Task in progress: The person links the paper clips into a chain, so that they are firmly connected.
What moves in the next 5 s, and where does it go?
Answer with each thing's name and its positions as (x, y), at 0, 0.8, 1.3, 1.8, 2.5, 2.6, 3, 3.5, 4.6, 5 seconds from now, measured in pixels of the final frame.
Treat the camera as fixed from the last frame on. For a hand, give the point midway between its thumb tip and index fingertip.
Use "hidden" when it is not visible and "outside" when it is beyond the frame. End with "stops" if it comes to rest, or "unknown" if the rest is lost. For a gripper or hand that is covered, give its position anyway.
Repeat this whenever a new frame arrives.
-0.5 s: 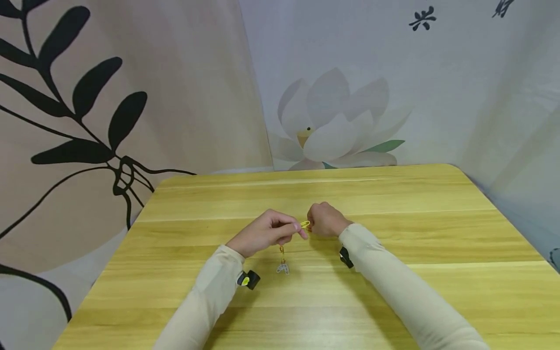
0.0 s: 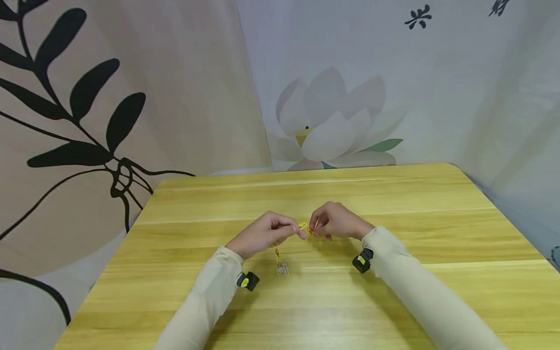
chain of colored paper clips: (278, 254) (282, 252) (283, 252) (284, 253) (287, 252) (287, 252) (288, 253) (292, 255) (298, 244) (304, 240)
orange paper clip: (312, 231) (313, 222) (312, 221) (312, 222) (311, 223) (312, 223) (312, 226) (313, 231) (291, 213) (282, 211)
left hand: (296, 232) (299, 233) (299, 233) (300, 234) (300, 232) (301, 232) (301, 233) (304, 233) (280, 218) (272, 216)
right hand: (308, 233) (306, 224) (304, 224) (305, 223) (304, 225) (305, 225) (306, 229) (299, 245) (306, 254) (319, 249)

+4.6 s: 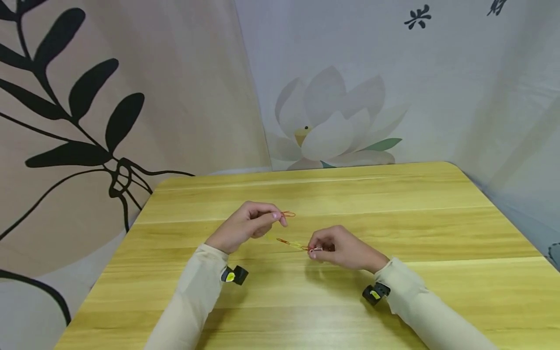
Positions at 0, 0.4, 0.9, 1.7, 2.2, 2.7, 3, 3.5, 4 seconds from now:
chain of colored paper clips: (296, 245) (302, 241) (301, 234) (314, 231) (313, 254) stops
orange paper clip: (288, 214) (279, 212) (274, 211) (292, 225) (308, 231) (314, 232) (315, 233) (313, 230) (310, 231)
left hand: (277, 219) (270, 217) (265, 217) (285, 231) (298, 236) stops
right hand: (304, 256) (316, 250) (329, 241) (344, 223) (315, 227) (313, 228) (314, 230) (313, 232) (314, 241)

